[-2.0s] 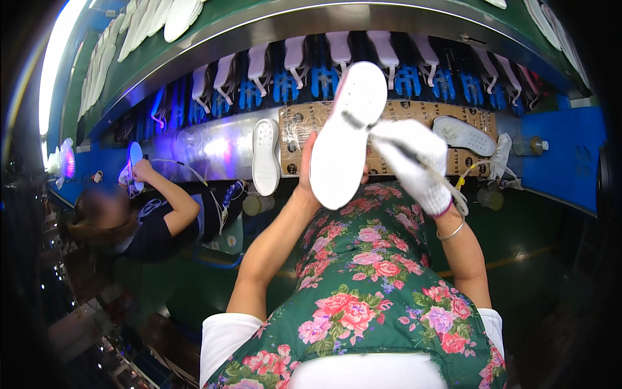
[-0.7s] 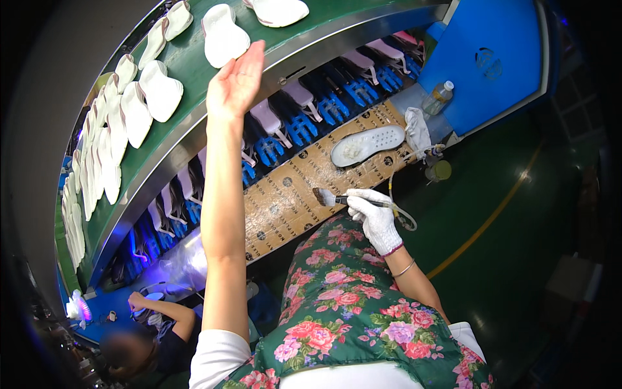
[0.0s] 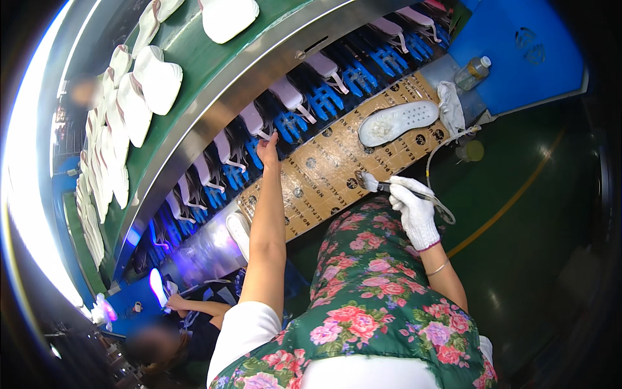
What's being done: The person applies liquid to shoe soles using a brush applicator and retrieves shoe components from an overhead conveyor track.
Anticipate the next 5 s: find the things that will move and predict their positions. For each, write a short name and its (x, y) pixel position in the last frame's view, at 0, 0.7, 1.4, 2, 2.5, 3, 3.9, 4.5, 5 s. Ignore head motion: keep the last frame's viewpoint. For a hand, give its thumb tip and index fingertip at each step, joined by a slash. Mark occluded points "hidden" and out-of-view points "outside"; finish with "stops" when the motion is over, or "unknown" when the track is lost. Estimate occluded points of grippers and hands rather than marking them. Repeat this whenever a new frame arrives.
brush applicator with hose: (385, 187) (379, 183) (385, 186) (380, 180) (351, 175) (350, 159) (266, 232) (265, 241) (278, 270)
white shoe sole: (157, 80) (157, 80) (157, 80) (157, 80) (158, 69) (221, 235) (280, 233) (287, 235) (268, 233)
pink and black shoe upper: (255, 121) (241, 135) (256, 129) (255, 121) (211, 168) hidden hidden hidden hidden
left hand: (275, 130)/(267, 133) (232, 134)/(238, 139) (252, 120)/(258, 131) (280, 128)/(267, 130) (184, 90)/(168, 82) (154, 250)/(152, 234) (244, 245)/(281, 203) (248, 246)/(280, 203) (233, 251)/(262, 203)
right hand: (395, 185)/(394, 178) (390, 183)/(389, 176) (394, 186)/(393, 178) (392, 179)/(390, 170) (361, 170)/(358, 162) (366, 157)/(357, 145) (275, 237)/(262, 228) (285, 247)/(268, 245) (293, 268)/(275, 268)

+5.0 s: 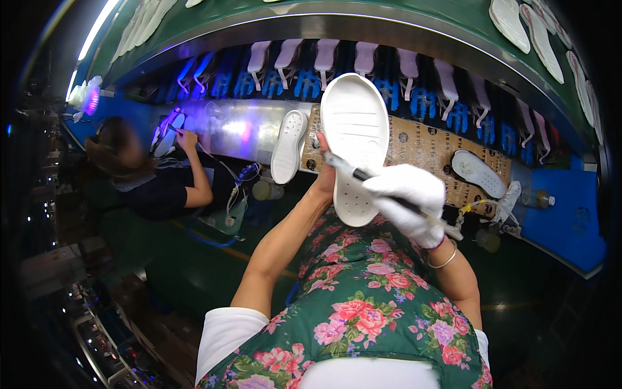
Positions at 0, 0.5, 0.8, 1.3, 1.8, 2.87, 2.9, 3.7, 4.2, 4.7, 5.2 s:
brush applicator with hose: (369, 180) (372, 162) (371, 171) (356, 195) (358, 195) (370, 188) (378, 187) (392, 189) (402, 162) (388, 159) (397, 139)
white shoe sole: (356, 148) (342, 129) (314, 112) (337, 104) (380, 126) (381, 127) (378, 131) (357, 167) (360, 151) (363, 144) (360, 124)
left hand: (314, 131)/(371, 123) (291, 122)/(365, 115) (280, 111)/(360, 107) (304, 83)/(379, 97) (360, 83)/(393, 106) (379, 85)/(394, 107) (370, 86)/(394, 108) (329, 153)/(359, 144) (330, 152)/(379, 133) (347, 154)/(385, 141) (346, 132)/(397, 119)
right hand: (380, 191)/(375, 176) (377, 188)/(370, 176) (369, 196)/(362, 183) (363, 212)/(356, 203) (366, 207)/(358, 197) (382, 191)/(380, 175) (390, 185)/(389, 169) (387, 197)/(386, 186) (402, 182)/(403, 168) (389, 172)/(393, 157) (389, 156)/(398, 139)

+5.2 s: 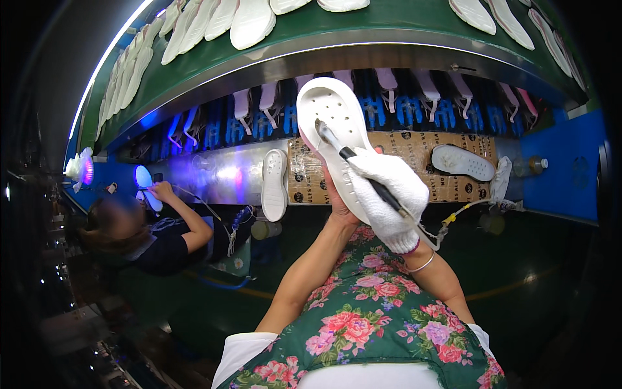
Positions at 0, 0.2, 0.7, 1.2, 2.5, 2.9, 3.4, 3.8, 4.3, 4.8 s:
brush applicator with hose: (355, 160) (342, 175) (340, 178) (376, 197) (337, 214) (345, 215) (390, 148) (426, 199) (437, 187) (443, 190)
white shoe sole: (338, 148) (341, 136) (330, 134) (329, 125) (370, 131) (352, 136) (352, 166) (327, 163) (343, 157) (356, 160)
left hand: (313, 164)/(362, 136) (309, 163)/(362, 135) (299, 156)/(356, 137) (288, 139)/(351, 119) (312, 116)/(367, 117) (304, 123)/(359, 125) (315, 162)/(359, 159) (292, 162)/(348, 158) (303, 156)/(363, 156) (296, 159)/(370, 195)
right hand: (351, 178)/(355, 161) (350, 186)/(350, 169) (348, 199)/(343, 185) (356, 203)/(352, 190) (350, 224)/(344, 216) (354, 215)/(348, 205) (390, 172)/(384, 160) (443, 202)/(438, 189) (451, 190)/(450, 180) (456, 195)/(455, 185)

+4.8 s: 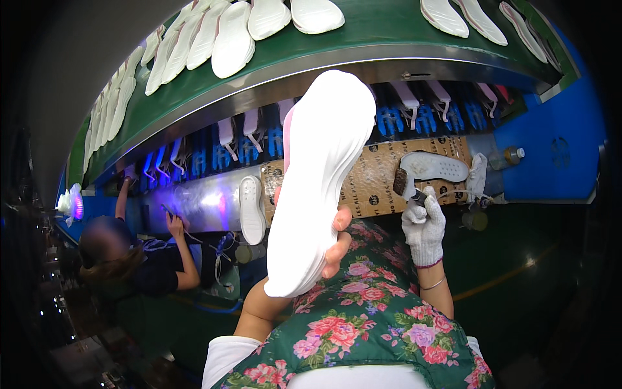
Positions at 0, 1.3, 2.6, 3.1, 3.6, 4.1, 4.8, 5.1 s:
brush applicator with hose: (416, 194) (400, 201) (309, 197) (292, 210) (291, 211) (282, 240) (284, 242) (283, 251)
white shoe sole: (317, 180) (372, 6) stops
white shoe sole: (316, 15) (316, 9) (306, 217) (298, 214) (285, 199) (247, 191) (281, 179) (304, 190)
left hand: (268, 184)/(336, 210) (320, 36)/(313, 26) (269, 211)/(323, 193) (262, 208)/(313, 186) (246, 199)/(294, 177) (243, 190)/(278, 187) (246, 163)/(301, 161) (287, 161)/(317, 174)
right hand: (429, 198)/(428, 188) (409, 201)/(409, 194) (314, 203)/(311, 189) (305, 217)/(296, 207) (306, 231)/(291, 221) (297, 249)/(281, 244) (298, 257)/(284, 250) (300, 262)/(284, 257)

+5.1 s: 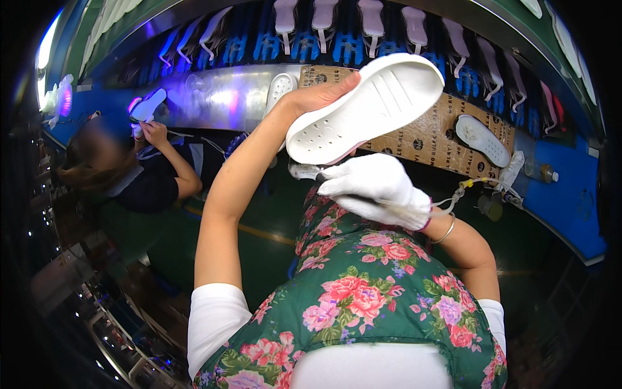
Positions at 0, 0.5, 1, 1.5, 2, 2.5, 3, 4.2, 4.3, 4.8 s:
brush applicator with hose: (326, 177) (337, 153) (340, 152) (396, 102) (376, 132) (379, 112) (361, 114) (350, 146) (358, 141) (352, 152)
white shoe sole: (365, 109) (358, 125) (352, 111) (342, 98) (345, 118) (347, 108) (360, 92) (345, 67) (348, 67) (409, 78)
left hand: (353, 68)/(377, 96) (389, 102)/(369, 111) (383, 83)/(364, 91) (335, 71)/(372, 76) (311, 100)/(354, 89) (310, 112)/(368, 93) (328, 118)/(378, 102) (295, 74)/(371, 59) (296, 69)/(374, 57) (323, 56)/(397, 69)
right hand: (341, 196)/(327, 187) (347, 174)/(337, 167) (348, 173)/(341, 167) (404, 109)/(402, 96) (384, 144)/(381, 134) (386, 137)/(384, 118) (367, 138)/(369, 116) (362, 166)/(354, 152) (370, 159)/(364, 141) (361, 176)/(354, 165)

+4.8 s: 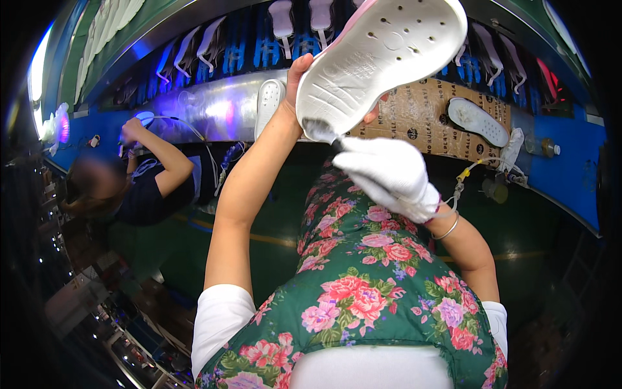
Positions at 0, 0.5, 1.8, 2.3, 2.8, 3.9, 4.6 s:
brush applicator with hose: (340, 146) (334, 163) (472, 158) (431, 168) (427, 157) (412, 149) (399, 141)
white shoe sole: (379, 58) (399, 85) hidden hidden hidden hidden hidden
left hand: (298, 52)/(378, 57) (327, 55)/(390, 69) outside/(455, 8) unknown
right hand: (352, 170)/(343, 160) (350, 184)/(340, 173) (478, 169)/(482, 159) (438, 175)/(439, 167) (433, 161)/(434, 153) (416, 151)/(416, 141) (409, 144)/(410, 135)

